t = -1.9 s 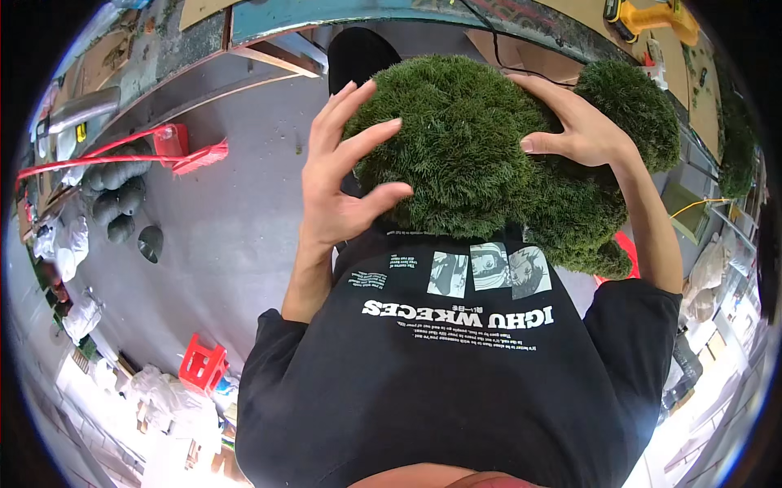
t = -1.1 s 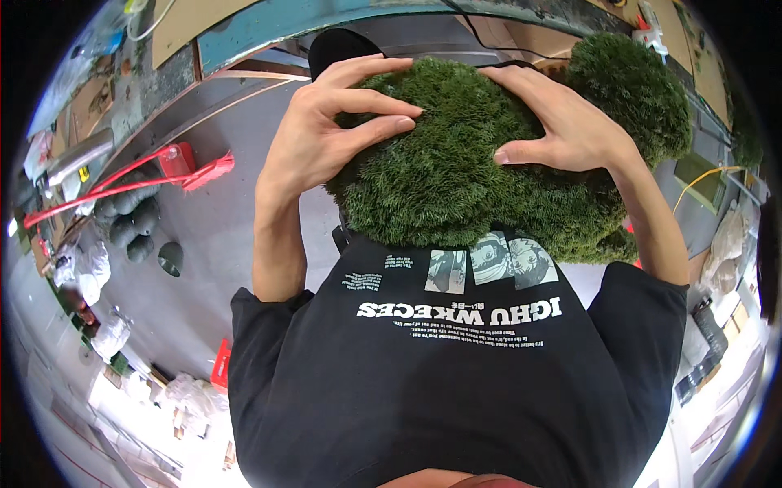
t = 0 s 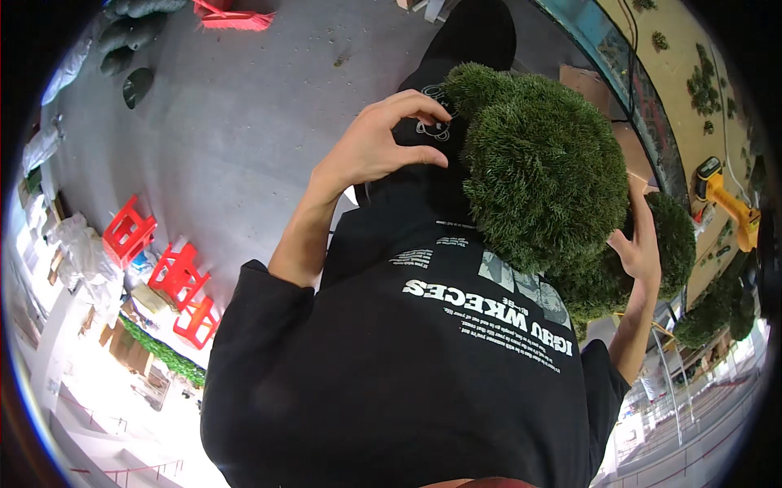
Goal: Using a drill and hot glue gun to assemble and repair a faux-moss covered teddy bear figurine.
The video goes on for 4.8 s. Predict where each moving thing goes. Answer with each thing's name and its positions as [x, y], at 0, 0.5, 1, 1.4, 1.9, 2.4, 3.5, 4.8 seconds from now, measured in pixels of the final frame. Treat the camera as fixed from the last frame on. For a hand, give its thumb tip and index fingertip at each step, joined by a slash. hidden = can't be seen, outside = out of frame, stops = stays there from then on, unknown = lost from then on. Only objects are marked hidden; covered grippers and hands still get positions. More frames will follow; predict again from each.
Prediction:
green faux-moss animal figurine: [556, 195] [562, 199] [559, 199] [550, 180] [553, 114] [556, 201] [575, 209] [530, 197]
left hand: [445, 161]/[447, 120] [495, 104]/[514, 78] [565, 118]/[573, 97] [623, 221]/[623, 188] [625, 246]/[634, 217] [573, 122]/[596, 119] [515, 69]/[524, 39] outside/[400, 15]
right hand: [606, 234]/[622, 168] [599, 233]/[620, 167] [615, 219]/[627, 170] [619, 207]/[630, 167] [621, 184]/[634, 147] [604, 210]/[609, 151] [645, 308]/[644, 296] [632, 260]/[619, 275]

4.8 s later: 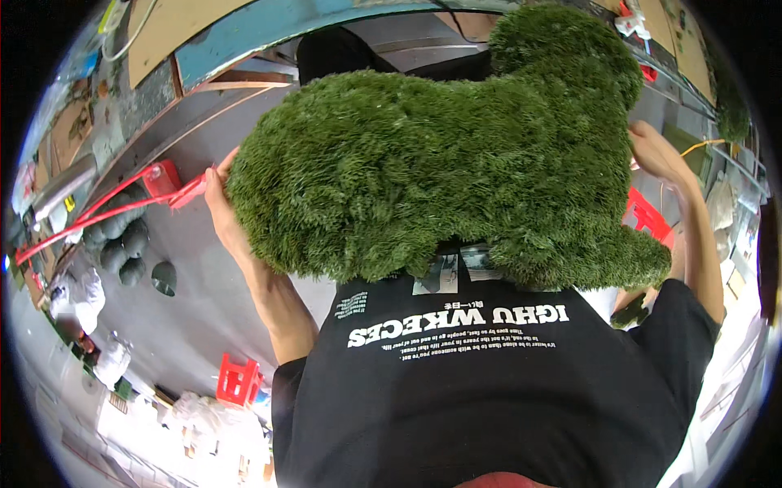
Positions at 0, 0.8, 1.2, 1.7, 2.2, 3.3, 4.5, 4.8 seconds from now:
green faux-moss animal figurine: [446, 171] [486, 192] [489, 190] [432, 187] [446, 183] [423, 164] [475, 115] [463, 117]
left hand: [208, 174]/[244, 144] [454, 255]/[458, 244] [424, 258]/[417, 241] [89, 321]/[118, 292] [248, 193]/[255, 136] [215, 173]/[255, 111] [271, 111]/[259, 63] [346, 128]/[286, 83]
right hand: [622, 122]/[626, 146] [573, 142]/[565, 111] [574, 149]/[568, 120] [481, 211]/[467, 90] [508, 124]/[499, 56] [684, 124]/[674, 100] [564, 42]/[553, 37] [567, 45]/[555, 40]

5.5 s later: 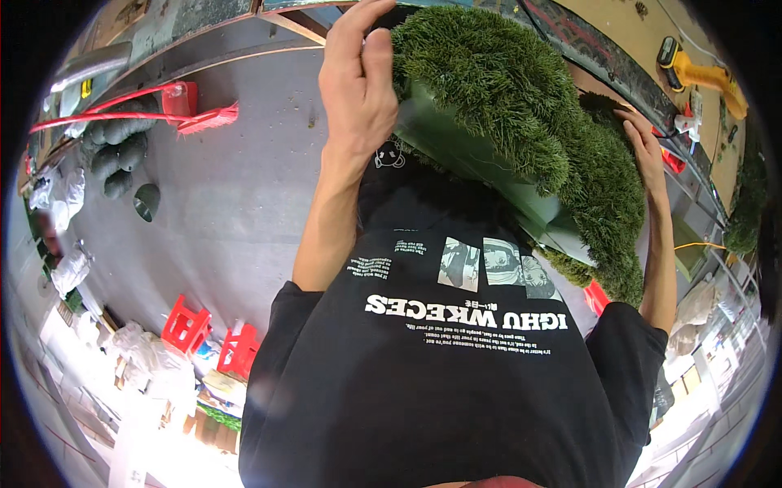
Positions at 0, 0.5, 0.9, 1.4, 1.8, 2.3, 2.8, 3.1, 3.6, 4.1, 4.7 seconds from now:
green faux-moss animal figurine: [532, 140] [541, 137] [554, 167] [569, 220] [560, 248] [500, 224] [545, 232] [555, 232] [495, 190] outside outside
left hand: [372, 31]/[372, 4] outside [471, 65]/[493, 41] [546, 113]/[543, 100] [474, 242]/[531, 169] [374, 90]/[396, 47] [316, 69]/[352, 63] [292, 54]/[329, 40] [222, 153]/[259, 127] [326, 150]/[358, 125] [409, 169]/[408, 142]
right hand: [627, 123]/[618, 112] [626, 127]/[621, 111] [628, 139]/[624, 117] [641, 187]/[648, 164] [689, 239]/[689, 230] [640, 201]/[636, 193] [662, 240]/[657, 231] [649, 245]/[643, 235] [654, 198]/[644, 188] unknown

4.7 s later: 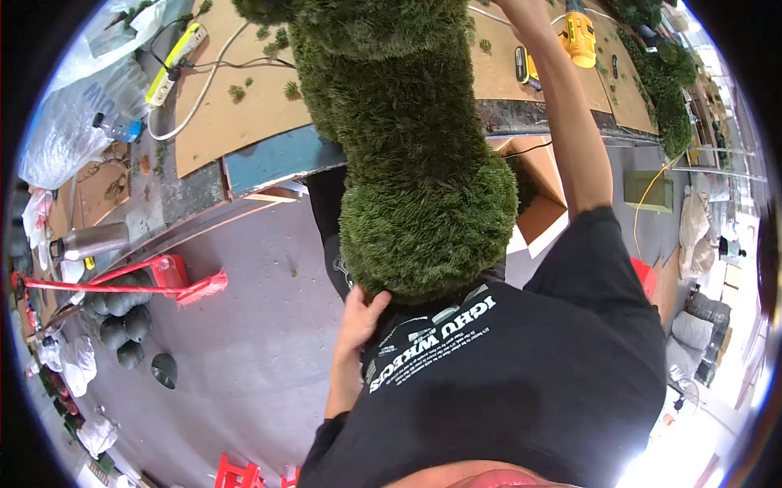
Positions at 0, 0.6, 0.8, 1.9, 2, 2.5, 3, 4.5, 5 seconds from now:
green faux-moss animal figurine: [409, 128] [432, 135] [426, 127] [445, 101] [443, 111] [442, 137] [392, 135] [409, 143] [403, 152]
left hand: [385, 290]/[377, 268] [424, 163]/[395, 97] [434, 265]/[425, 207] [290, 144]/[288, 124] [311, 130]/[293, 98] [414, 151]/[395, 112] [323, 299]/[332, 284] [385, 169]/[380, 141] [387, 165]/[362, 118]
right hand: outside [504, 190]/[487, 162] [445, 136]/[446, 68] [468, 174]/[468, 117] [484, 221]/[484, 169] [490, 290]/[474, 215] [460, 264]/[442, 190] [407, 122]/[454, 119] [403, 137]/[447, 119]

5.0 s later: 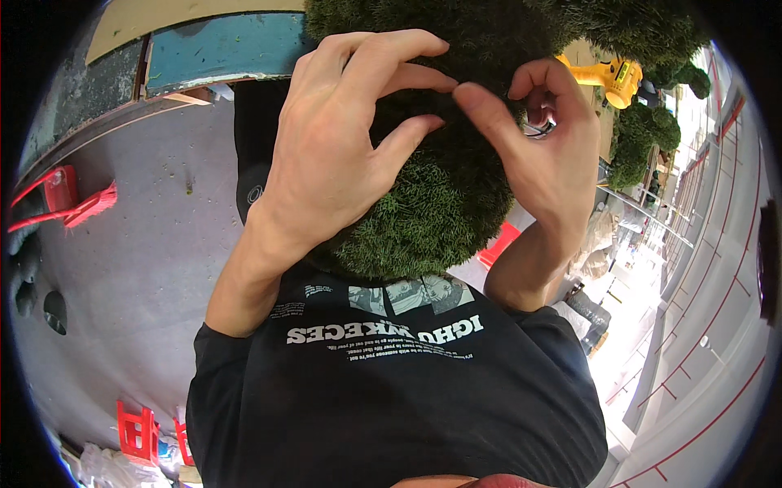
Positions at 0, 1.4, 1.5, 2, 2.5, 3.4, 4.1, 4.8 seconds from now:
green faux-moss animal figurine: [452, 110] [446, 99] [445, 97] [446, 96] [460, 99] [448, 83] [449, 69] [448, 60]
yellow cordless drill: [602, 77] [602, 77] [602, 77] [602, 77] [602, 77] [590, 78] [737, 272] [665, 196]
left hand: [415, 112]/[438, 43] [385, 153]/[437, 113] [383, 160]/[435, 120] [378, 166]/[434, 127] [381, 150]/[432, 123] [366, 159]/[417, 131] [394, 151]/[436, 124] [399, 142]/[439, 120]
right hand: [459, 90]/[518, 100] [458, 85]/[517, 103] [457, 84]/[515, 101] [463, 82]/[516, 102] [543, 97]/[551, 110] [583, 68]/[596, 66] [731, 266]/[738, 244] [664, 215]/[683, 155]

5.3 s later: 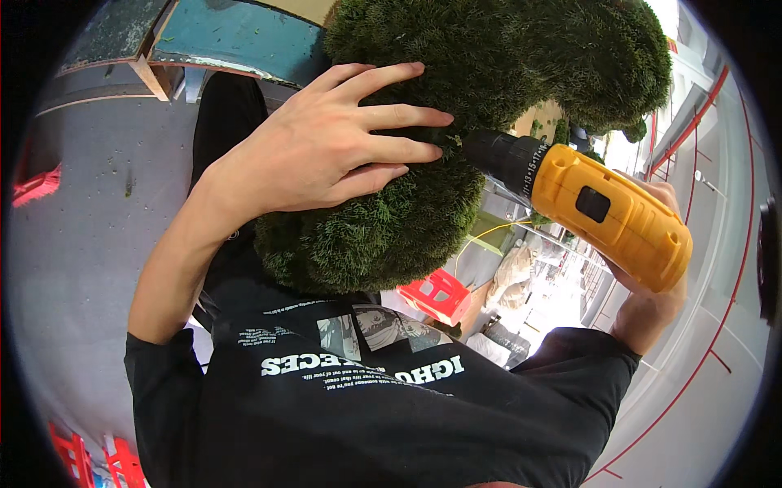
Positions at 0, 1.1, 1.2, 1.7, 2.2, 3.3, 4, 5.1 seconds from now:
green faux-moss animal figurine: [446, 104] [441, 102] [442, 99] [438, 97] [440, 97] [436, 121] [427, 131] [422, 131]
yellow cordless drill: [593, 207] [594, 172] [599, 172] [594, 178] [593, 167] [562, 138] [667, 243] [532, 116]
left hand: [384, 164]/[424, 151] [389, 158]/[420, 143] [383, 155]/[419, 144] [378, 150]/[416, 141] [381, 152]/[416, 142] [381, 154]/[426, 145] [358, 168]/[403, 154] [333, 179]/[394, 165]
right hand: [588, 234]/[603, 183] [621, 205]/[631, 157] [621, 210]/[631, 165] [610, 214]/[620, 176] [613, 211]/[616, 171] [595, 180]/[595, 120] [631, 257]/[648, 227] [529, 103]/[539, 105]

